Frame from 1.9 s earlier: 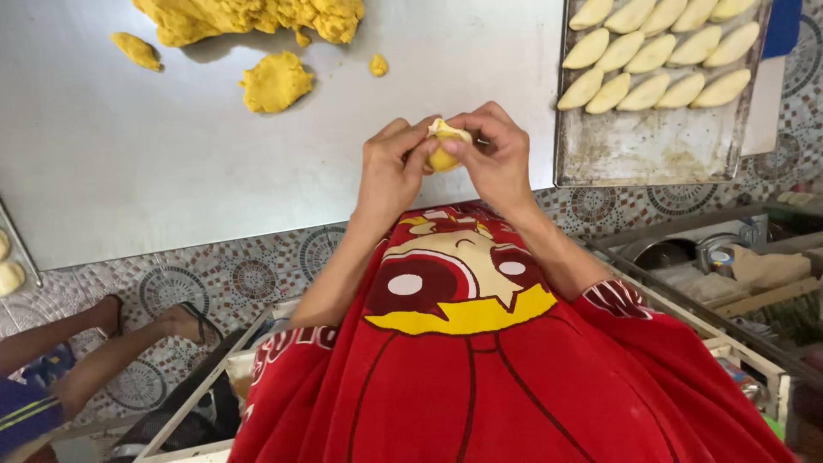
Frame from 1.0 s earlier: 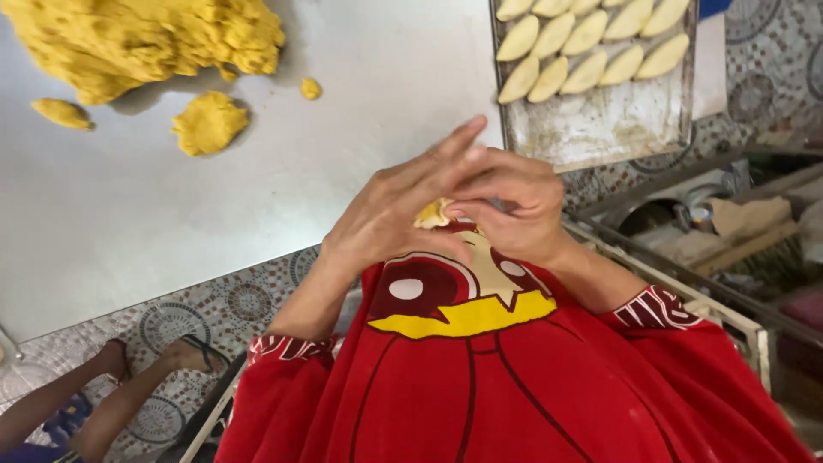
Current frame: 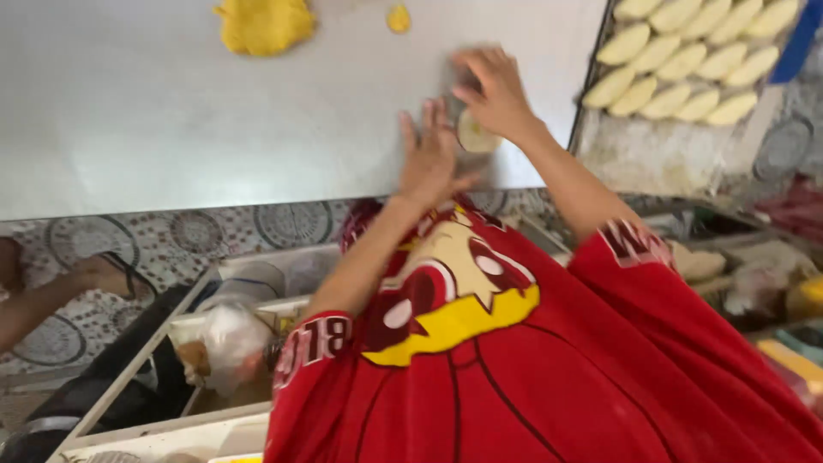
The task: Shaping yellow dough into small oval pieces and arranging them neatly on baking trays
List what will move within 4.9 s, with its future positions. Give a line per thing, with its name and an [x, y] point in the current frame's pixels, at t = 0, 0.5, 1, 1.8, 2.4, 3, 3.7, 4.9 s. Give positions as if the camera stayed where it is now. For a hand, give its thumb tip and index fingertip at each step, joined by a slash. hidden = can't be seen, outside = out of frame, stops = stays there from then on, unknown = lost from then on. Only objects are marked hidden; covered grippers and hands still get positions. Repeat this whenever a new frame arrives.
pale filled dough piece: [477, 131] [508, 138] [538, 144] [596, 115] stops
yellow dough lump: [265, 23] [265, 23] [265, 23] outside [347, 48] [244, 16] [204, 1] [204, 1]
yellow dough portion: hidden hidden hidden hidden hidden [419, 69] hidden [375, 16]
left hand: [478, 178]/[451, 110] [479, 236]/[475, 206] [480, 128]/[494, 104] [289, 37]/outside [330, 77]/[317, 30] [238, 32]/outside [256, 118]/[251, 100] [421, 22]/outside
right hand: [452, 90]/[453, 60] [431, 126]/[447, 66] [528, 160]/[544, 137] [480, 87]/[493, 58] [318, 51]/[324, 19] [398, 48]/[421, 43] unknown

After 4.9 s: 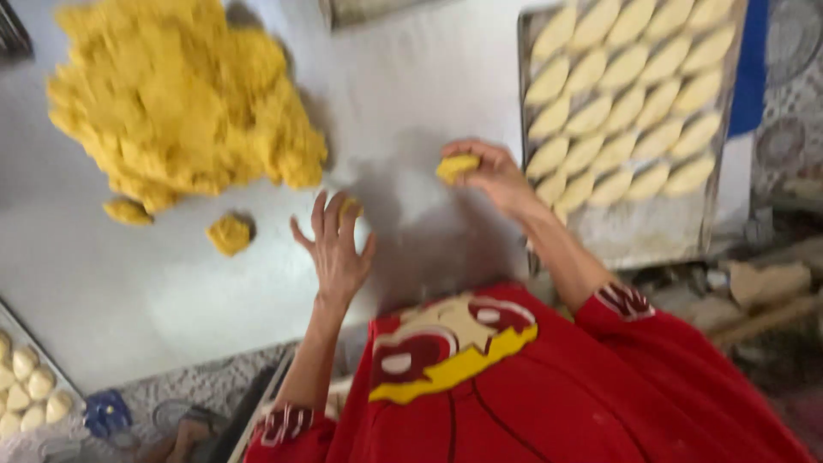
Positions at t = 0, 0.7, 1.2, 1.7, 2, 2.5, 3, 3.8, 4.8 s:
pale filled dough piece: hidden hidden [421, 52] [395, 252] [386, 285] [426, 317] [448, 309] [446, 363] [444, 270]
yellow filling piece: [458, 166] [511, 131] [496, 61] [444, 282] [415, 287] [432, 322] [447, 310] hidden hidden
left hand: [371, 226]/[365, 205] outside [406, 66]/[397, 46] [400, 259]/[390, 233] [384, 266]/[388, 267] [429, 314]/[419, 296] [440, 305]/[434, 291] [453, 393]/[472, 339] [454, 311]/[401, 253]
right hand: [454, 177]/[449, 153] [489, 131]/[507, 137] [448, 69]/[456, 26] [398, 295]/[411, 253] [393, 296]/[400, 269] [428, 331]/[422, 298] [444, 312]/[449, 281] [457, 352]/[471, 329] [404, 249]/[410, 207]

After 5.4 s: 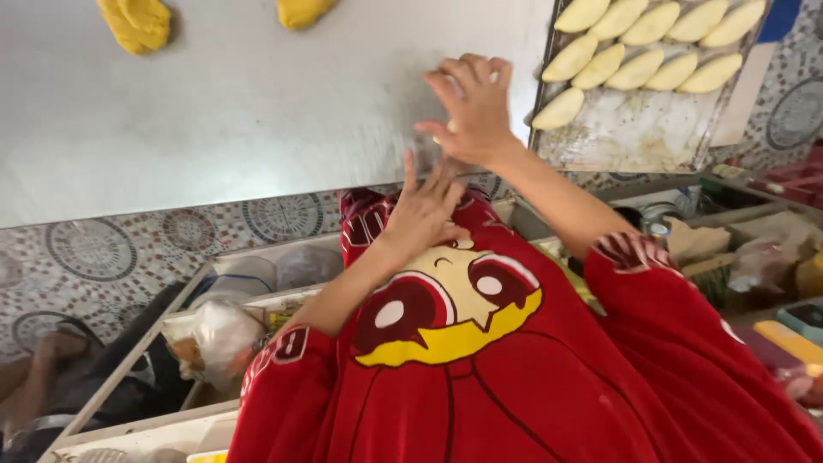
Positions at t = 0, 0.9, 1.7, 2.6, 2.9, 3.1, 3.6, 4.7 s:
pale filled dough piece: [504, 117] [595, 113] [608, 103] stops
pale filled dough piece: hidden hidden hidden hidden hidden outside outside [509, 120]
yellow dough portion: [304, 10] [358, 73] [404, 89] outside stops
yellow filling piece: hidden hidden hidden outside outside outside outside [488, 114]
left hand: [467, 232]/[459, 163] [378, 80]/[370, 57] [397, 85]/[396, 55] unknown
right hand: [419, 121]/[430, 80] [591, 116]/[609, 95] [397, 82]/[406, 55] outside outside outside outside [467, 124]/[490, 71]

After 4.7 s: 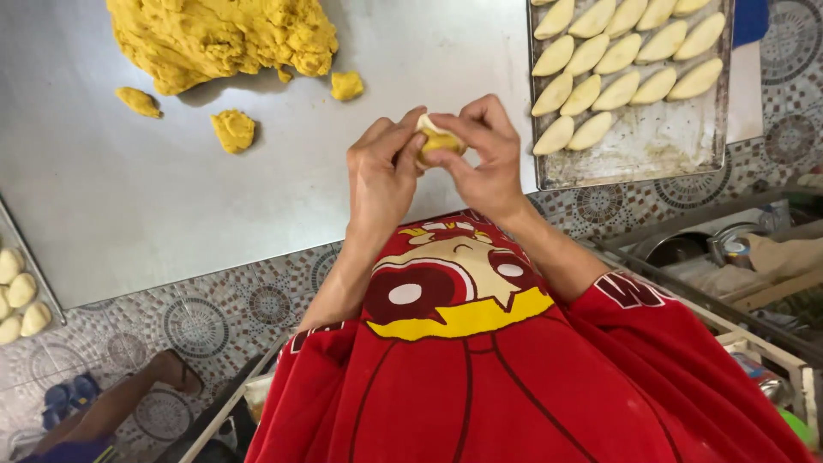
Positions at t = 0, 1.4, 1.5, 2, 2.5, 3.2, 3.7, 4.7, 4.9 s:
pale filled dough piece: [437, 139] hidden hidden [454, 178] [447, 187] [626, 136] [620, 131] stops
yellow dough portion: [346, 85] [346, 85] [346, 85] [346, 85] [346, 85] [393, 135] [492, 160] [542, 107] [542, 83]
left hand: [418, 138]/[419, 111] [415, 219]/[346, 158] [395, 223]/[334, 168] [464, 246]/[445, 178] [381, 187]/[378, 166] [400, 147]/[377, 123] [486, 179]/[488, 157] outside outside
right hand: [427, 154]/[435, 116] [396, 160]/[408, 117] [394, 158]/[412, 122] [460, 171]/[452, 166] [433, 180]/[439, 143] [620, 141]/[638, 120] [477, 187]/[471, 146] [529, 107]/[534, 112] [526, 87]/[531, 91]

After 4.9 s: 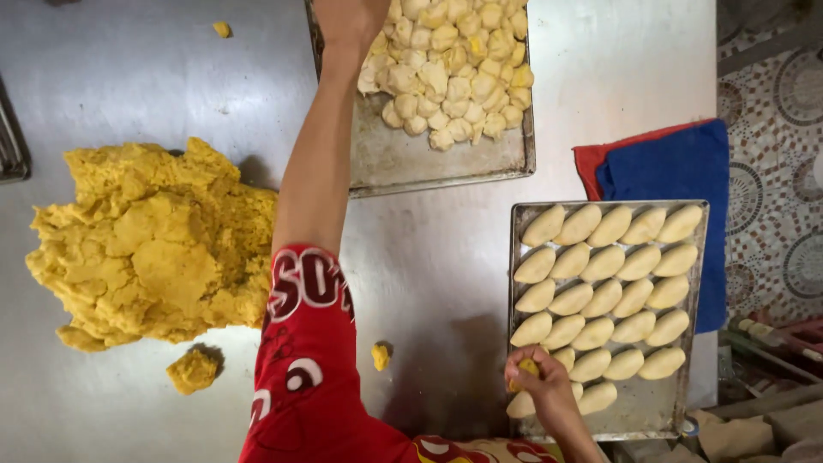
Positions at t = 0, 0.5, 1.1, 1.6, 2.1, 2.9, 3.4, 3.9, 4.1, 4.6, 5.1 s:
pale filled dough piece: hidden [460, 403] outside outside outside [444, 412] [411, 442] [428, 433] [467, 434] [568, 437] [623, 383]
yellow dough portion: [523, 373] [504, 430] outside hidden hidden hidden hidden hidden hidden hidden hidden
left hand: [369, 5]/[346, 2] [457, 402]/[452, 374] outside outside outside [458, 430]/[448, 379] outside/[371, 406] outside/[437, 454] outside outside/[396, 453] [303, 427]/[299, 411]
right hand: [508, 367]/[512, 369] [457, 415]/[470, 406] outside outside outside outside/[458, 447] [369, 411]/[388, 369] [423, 431]/[430, 412] [393, 426]/[409, 373] [555, 443]/[577, 429] [660, 387]/[661, 368]

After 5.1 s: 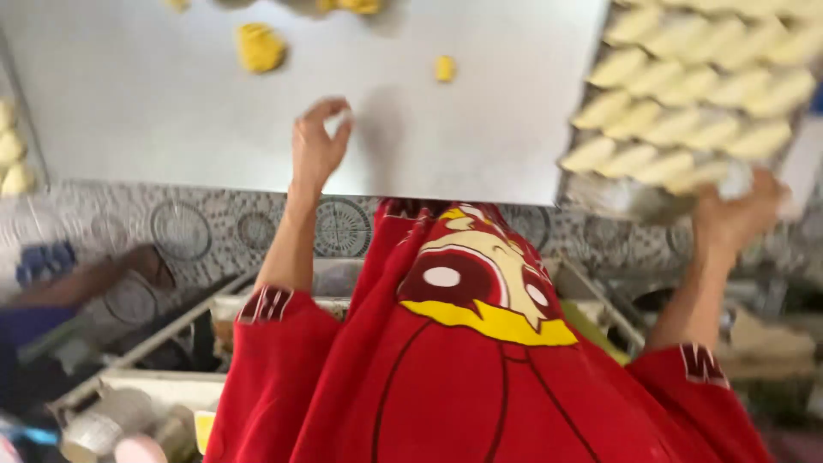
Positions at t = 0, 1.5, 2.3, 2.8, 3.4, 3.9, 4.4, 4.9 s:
yellow dough lump: [260, 48] [265, 15] [389, 109] [395, 91] [405, 103] [369, 55] stops
small yellow dough bit: [445, 68] [523, 145] [562, 190] hidden hidden [521, 16] outside outside
left hand: [346, 123]/[344, 107] [278, 21]/[258, 2] [418, 131]/[411, 94] [429, 123]/[431, 69] [401, 112]/[402, 82] outside outside outside
right hand: [733, 169]/[738, 155] [516, 151]/[520, 140] [552, 190]/[562, 178] [522, 205]/[522, 202] [391, 95]/[401, 79] [525, 5]/[532, 1] outside outside

